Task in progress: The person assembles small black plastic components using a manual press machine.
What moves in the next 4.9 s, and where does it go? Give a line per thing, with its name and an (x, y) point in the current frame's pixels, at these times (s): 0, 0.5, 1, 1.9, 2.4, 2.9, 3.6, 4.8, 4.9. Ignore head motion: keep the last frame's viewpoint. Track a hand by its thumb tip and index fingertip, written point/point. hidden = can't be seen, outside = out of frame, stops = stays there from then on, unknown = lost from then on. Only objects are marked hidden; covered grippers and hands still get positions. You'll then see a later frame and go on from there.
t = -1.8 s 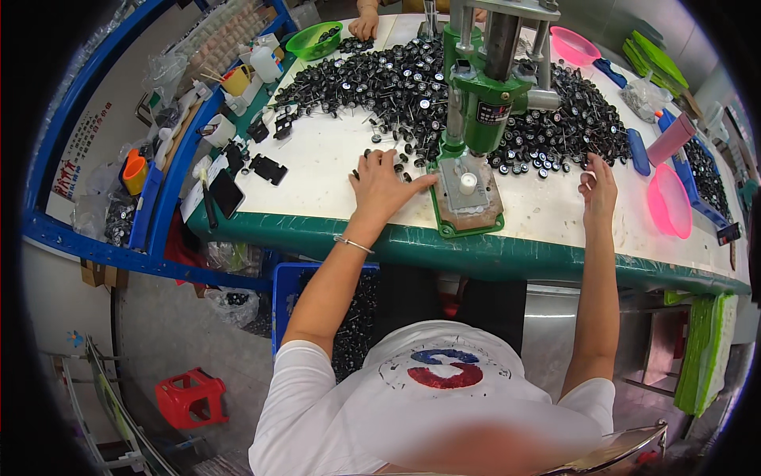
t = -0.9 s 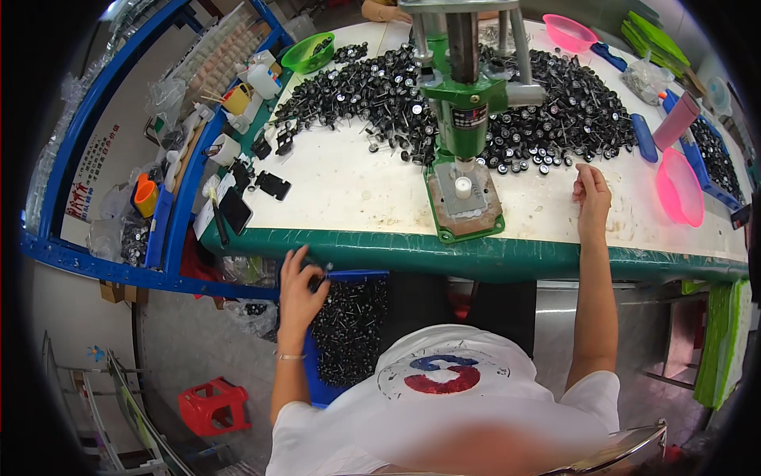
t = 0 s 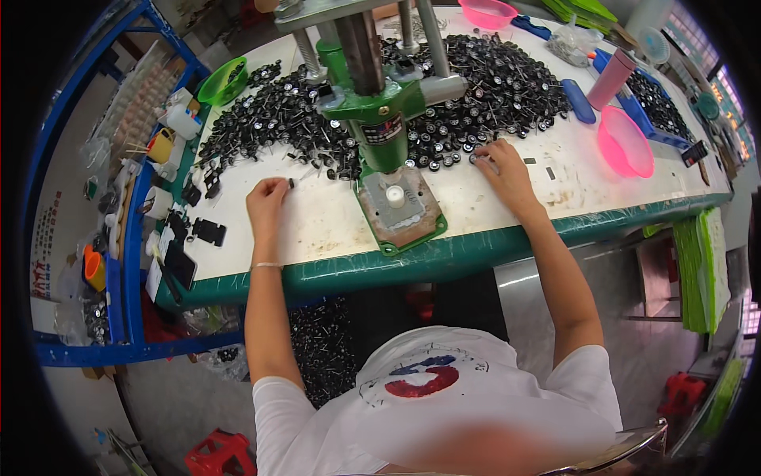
metal press lever with red knob: (433, 33) (433, 33) (433, 33) (438, 34) (460, 53) (452, 38) (442, 29) stops
metal axle with black wheel: (290, 183) (297, 198) (359, 191) (386, 190) (387, 188) (387, 192) (328, 228) stops
small black plastic wheel: (474, 158) (418, 181) (399, 189) (393, 199) (394, 197) (394, 198) (332, 226) stops
metal axle with black wheel: hidden hidden hidden hidden hidden hidden (307, 188) (392, 180) (394, 179)
small black plastic wheel: hidden hidden hidden hidden hidden hidden (464, 153) (397, 194) (397, 194)
left hand: (284, 183)/(285, 183) (297, 204)/(297, 202) (371, 194)/(368, 189) (398, 182)/(396, 175) (400, 185)/(398, 180) (398, 182)/(397, 176) (327, 182)/(320, 183) (401, 182)/(399, 176) (400, 179)/(398, 173)
right hand: (480, 164)/(480, 154) (426, 182)/(423, 173) (400, 175)/(405, 176) outside outside outside (464, 157)/(462, 148) (438, 130)/(434, 112) (459, 81)/(447, 71)

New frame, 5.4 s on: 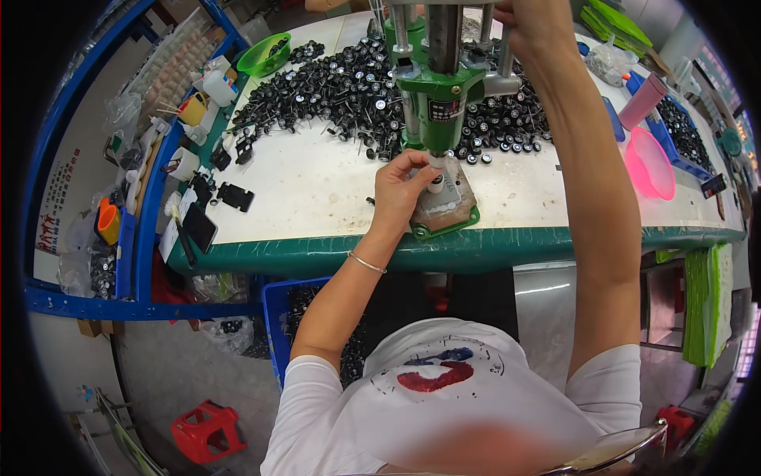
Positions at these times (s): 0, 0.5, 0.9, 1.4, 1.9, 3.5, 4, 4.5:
metal press lever with red knob: (508, 38) (594, 47) (502, 39) (497, 31) (497, 31) (504, 37) (592, 43) (499, 36)
metal axle with black wheel: (435, 165) (435, 169) (429, 166) (357, 180) stops
small black plastic wheel: (435, 180) (435, 180) (429, 181) (355, 192) stops
metal axle with black wheel: hidden hidden hidden hidden (354, 137) (437, 165) (435, 170) (428, 166)
small black plastic wheel: hidden hidden hidden hidden (491, 153) (437, 180) (436, 181) (426, 177)
left hand: (439, 169)/(436, 164) (438, 172)/(436, 167) (433, 165)/(431, 160) (356, 177)/(350, 178) (358, 144)/(355, 144) (437, 169)/(434, 161) (436, 172)/(434, 167) (428, 166)/(426, 160)
right hand: outside (585, 19)/(586, 61) outside (495, 128)/(493, 121) (491, 156)/(491, 151) outside (586, 23)/(578, 55) outside

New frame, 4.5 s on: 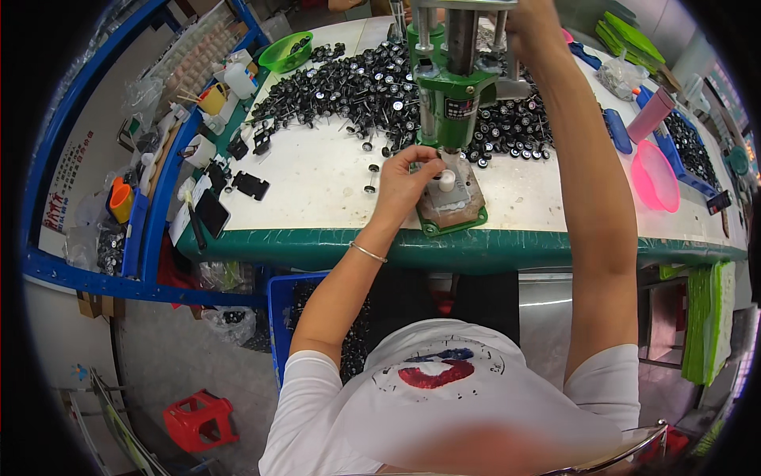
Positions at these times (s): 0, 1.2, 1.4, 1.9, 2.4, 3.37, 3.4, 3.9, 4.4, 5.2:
metal axle with black wheel: (441, 163) (360, 168) stops
small black plastic wheel: (439, 175) hidden hidden (354, 177) stops
metal axle with black wheel: (367, 144) (362, 136) (370, 146) (449, 167) (448, 164) (449, 164) (442, 161) (346, 161) (329, 157) hidden
small black plastic wheel: hidden (451, 169) (448, 175) (450, 178) (447, 178) (447, 176) (440, 173) (371, 167) (320, 165) hidden
metal axle with black wheel: hidden hidden hidden hidden hidden hidden hidden hidden (382, 151) (404, 163)
small black plastic wheel: hidden hidden hidden hidden hidden hidden hidden hidden (496, 147) (446, 175)
left hand: (441, 165)/(439, 160) (362, 130)/(362, 134) (362, 138)/(370, 136) (446, 176)/(444, 167) (451, 166)/(451, 157) (444, 164)/(443, 158) (442, 163)/(441, 157) (345, 163)/(336, 164) (389, 156)/(387, 148) (398, 161)/(402, 151)
right hand: outside (454, 177)/(450, 163) (448, 184)/(445, 169) (513, 85)/(500, 84) outside outside outside (516, 122)/(512, 123) (498, 155)/(498, 147) (449, 171)/(449, 168)

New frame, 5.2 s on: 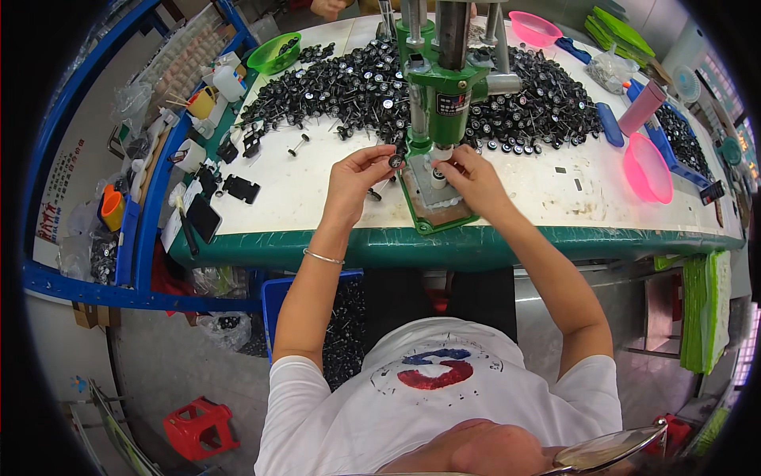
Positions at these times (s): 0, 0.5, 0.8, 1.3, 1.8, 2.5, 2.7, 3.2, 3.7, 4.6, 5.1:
metal press lever with red knob: (499, 36) (499, 36) (499, 36) (515, 46) (527, 47) (498, 36) (498, 36) (498, 36) (498, 36) (498, 36) (503, 43)
metal axle with black wheel: (395, 162) (441, 164) (437, 162) (438, 164) (436, 165) (335, 171) hidden hidden hidden (333, 173) (333, 173)
small black plastic wheel: (438, 173) (439, 176) (436, 177) (438, 176) (437, 177) hidden hidden hidden hidden (326, 183) (326, 183)
metal axle with black wheel: hidden hidden hidden hidden hidden hidden (359, 140) (343, 135) (380, 142) (441, 160) (441, 159)
small black plastic wheel: hidden hidden hidden hidden hidden hidden hidden (510, 145) (493, 156) (440, 176) (441, 174)
left hand: (389, 160)/(392, 150) (442, 176)/(440, 171) (438, 166)/(437, 161) (440, 169)/(440, 162) (436, 167)/(436, 164) (334, 171)/(329, 175) (360, 145)/(358, 144) (344, 147)/(342, 147) (380, 152)/(378, 144) (441, 165)/(441, 157) (440, 165)/(441, 159)
right hand: (440, 169)/(440, 166) (506, 113)/(491, 111) (517, 4)/outside outside outside/(548, 2) (510, 127)/(508, 124) (497, 157)/(496, 147) (511, 153)/(509, 147) (494, 163)/(493, 152) (499, 111)/(493, 96) outside

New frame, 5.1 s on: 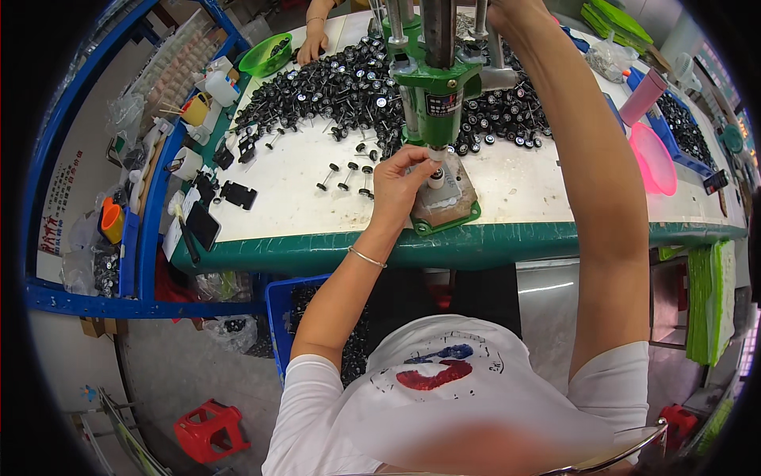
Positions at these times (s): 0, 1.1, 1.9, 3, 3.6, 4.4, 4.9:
metal press lever with red knob: (496, 36) (587, 32) (492, 28) (492, 28) (492, 28) (495, 36) (582, 33)
metal axle with black wheel: (435, 161) (432, 168) (318, 161) (310, 178) stops
small black plastic wheel: (436, 175) (433, 179) hidden (302, 186) stops
metal axle with black wheel: hidden hidden hidden (358, 140) (416, 157) (435, 162) (434, 167)
small black plastic wheel: hidden hidden hidden (445, 163) (437, 172) stops
left hand: (436, 165)/(436, 158) (435, 168)/(434, 162) (321, 164)/(317, 162) (369, 157)/(369, 156) (415, 168)/(411, 161) (437, 168)/(437, 161) (436, 172)/(435, 166)
right hand: outside (604, 16)/(589, 49) (503, 37)/(496, 39) (449, 161)/(445, 156) (474, 130)/(464, 118) outside (567, 2)/(568, 43)

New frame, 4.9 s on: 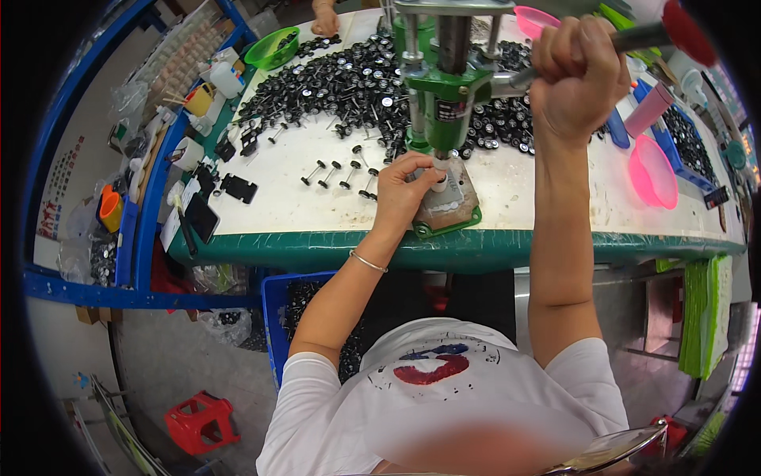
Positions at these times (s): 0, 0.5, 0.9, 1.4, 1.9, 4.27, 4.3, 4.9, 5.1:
metal press lever with red knob: (601, 48) (506, 37) (506, 35) (506, 35) (506, 35) (507, 42) (505, 42) (495, 32) (495, 32)
metal axle with black wheel: (439, 169) (432, 154) (351, 169) hidden hidden hidden hidden hidden hidden
small black plastic wheel: (440, 180) (432, 172) (350, 183) hidden hidden hidden hidden hidden hidden
metal axle with black wheel: hidden hidden hidden (361, 144) (389, 151) (425, 154) (409, 153) hidden hidden
small black plastic wheel: hidden hidden hidden (485, 142) (444, 168) (420, 168) (387, 163) hidden hidden
left hand: (441, 174)/(440, 167) (428, 160)/(426, 155) (347, 172)/(341, 172) (358, 151)/(351, 155) (389, 157)/(387, 150) (422, 162)/(420, 156) (413, 161)/(409, 155) (384, 161)/(384, 154) (391, 157)/(386, 152)
right hand: (588, 15)/(585, 55) outside (530, 25)/(513, 22) (487, 151)/(489, 142) (446, 171)/(443, 163) outside outside (491, 147)/(493, 139) (491, 149)/(493, 142)

